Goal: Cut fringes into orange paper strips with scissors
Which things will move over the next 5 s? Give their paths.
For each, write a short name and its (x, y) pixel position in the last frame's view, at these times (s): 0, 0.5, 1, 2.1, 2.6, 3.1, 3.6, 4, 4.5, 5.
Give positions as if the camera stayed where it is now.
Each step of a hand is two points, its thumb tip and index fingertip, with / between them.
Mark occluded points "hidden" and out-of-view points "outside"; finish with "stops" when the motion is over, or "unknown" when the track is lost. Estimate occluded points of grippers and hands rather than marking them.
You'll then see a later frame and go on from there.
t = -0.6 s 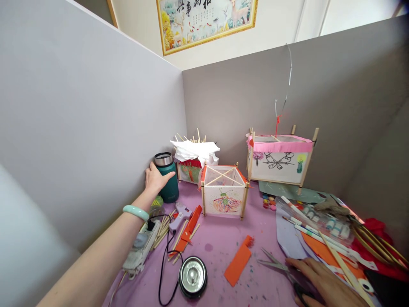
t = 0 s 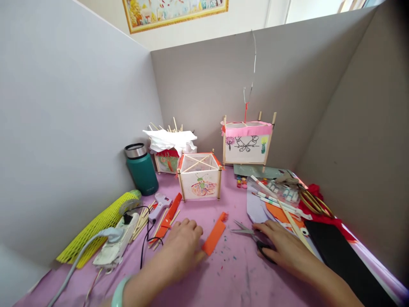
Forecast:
round black and silver lid: (175, 255) (175, 253) (166, 243) (173, 246) (150, 210) (120, 200) (114, 201) stops
fringed orange paper strip: (215, 234) (215, 234) (219, 226) (181, 238) (156, 203) (127, 191) (198, 205) (212, 212) (210, 219) (213, 220)
black-handled scissors: (254, 236) (254, 236) (255, 235) (258, 222) (257, 224) (256, 224) (250, 230) (247, 235) (236, 234) (239, 238)
left hand: (202, 252)/(204, 238) (168, 267)/(181, 242) (217, 237)/(212, 230) (165, 260)/(176, 235) (149, 218)/(154, 195) (115, 206)/(123, 196) (206, 199)/(208, 209) (222, 207)/(221, 210) (222, 210)/(219, 217) (224, 212)/(222, 222)
right hand: (264, 248)/(252, 228) (262, 247)/(252, 227) (265, 244)/(253, 227) (252, 224)/(248, 215) (250, 229)/(249, 217) (248, 229)/(247, 220) (244, 238)/(241, 222) (243, 248)/(241, 231) (232, 249)/(233, 234) (238, 255)/(241, 241)

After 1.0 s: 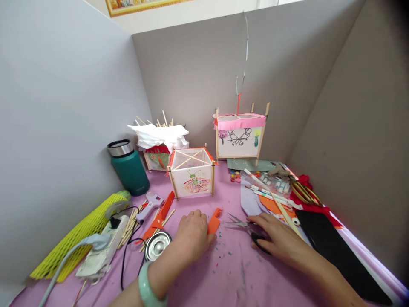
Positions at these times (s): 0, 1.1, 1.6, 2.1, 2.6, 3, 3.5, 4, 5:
round black and silver lid: (158, 246) (166, 248) (139, 213) (106, 203) (99, 205) stops
fringed orange paper strip: (213, 223) (174, 239) (145, 205) (112, 193) (190, 205) (206, 210) (204, 217) (207, 218) (212, 222)
black-handled scissors: (250, 229) (253, 217) (251, 219) (250, 219) (245, 225) (242, 230) (231, 230) (234, 234) (231, 236)
left hand: (212, 236)/(207, 227) (158, 264)/(169, 236) (137, 222)/(142, 197) (99, 211)/(109, 199) (199, 198)/(201, 208) (216, 204)/(215, 207) (216, 207)/(213, 215) (218, 209)/(216, 220) (223, 215)/(221, 226)
right hand: (259, 238)/(247, 221) (247, 220)/(243, 211) (245, 224)/(243, 212) (243, 225)/(242, 215) (239, 234)/(236, 218) (238, 245)/(236, 228) (227, 247)/(228, 230) (234, 252)/(236, 238) (228, 251)/(228, 230)

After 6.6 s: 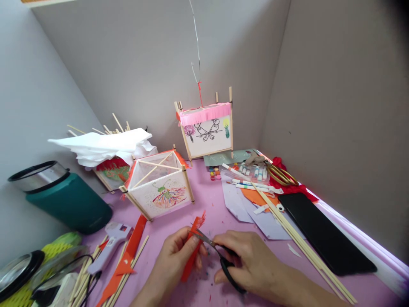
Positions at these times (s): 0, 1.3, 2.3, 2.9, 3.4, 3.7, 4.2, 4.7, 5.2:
left hand: (204, 234)/(204, 248) (203, 234)/(203, 248) (206, 238)/(209, 255) (203, 239)/(207, 256) (203, 239)/(206, 254) (205, 240)/(205, 255) (201, 233)/(202, 247) stops
right hand: (214, 284)/(214, 256) (215, 274)/(215, 254) (213, 288)/(216, 258) (212, 285)/(218, 261) (212, 283)/(217, 259) (213, 282)/(217, 258) (216, 288)/(217, 254) (217, 285)/(225, 260) (215, 285)/(220, 258)

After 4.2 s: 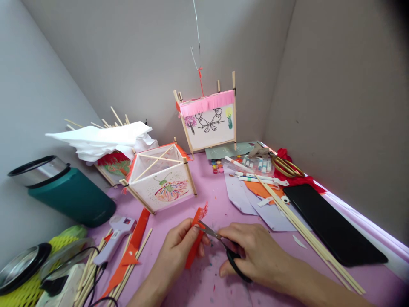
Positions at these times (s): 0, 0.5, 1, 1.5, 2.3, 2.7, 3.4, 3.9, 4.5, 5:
fringed orange paper strip: (196, 237) (194, 235) (197, 236) (196, 237) (195, 240) (197, 241) (197, 245) (196, 247) (193, 237) (196, 239)
left hand: (204, 226)/(206, 239) (203, 224)/(206, 237) (206, 225)/(208, 240) (205, 225)/(209, 242) (203, 225)/(208, 244) (206, 228)/(209, 245) (205, 230)/(211, 245) (205, 232)/(213, 244) (202, 225)/(204, 240) (205, 227)/(209, 240)
right hand: (220, 279)/(221, 246) (221, 275)/(229, 252) (219, 275)/(224, 250) (218, 275)/(223, 250) (219, 268)/(226, 251) (219, 275)/(226, 252) (215, 276)/(226, 254) (216, 276)/(224, 255) (221, 279)/(223, 249) (218, 277)/(222, 249)

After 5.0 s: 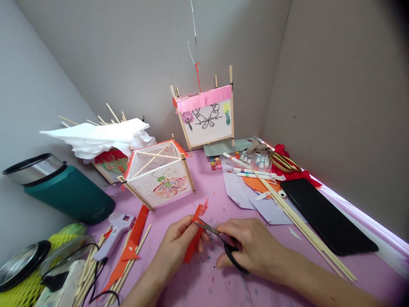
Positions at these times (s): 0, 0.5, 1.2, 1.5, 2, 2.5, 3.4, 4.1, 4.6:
left hand: (203, 221)/(207, 234) (202, 220)/(207, 237) (201, 220)/(206, 237) (204, 224)/(209, 239) (208, 229)/(212, 243) (208, 228)/(211, 242) (205, 222)/(205, 233) (204, 220)/(205, 231) (202, 220)/(204, 234)
right hand: (217, 269)/(220, 243) (216, 266)/(221, 244) (216, 261)/(225, 245) (216, 267)/(224, 246) (213, 267)/(221, 247) (214, 264)/(222, 245) (214, 266)/(219, 240) (214, 263)/(220, 242) (215, 260)/(219, 243)

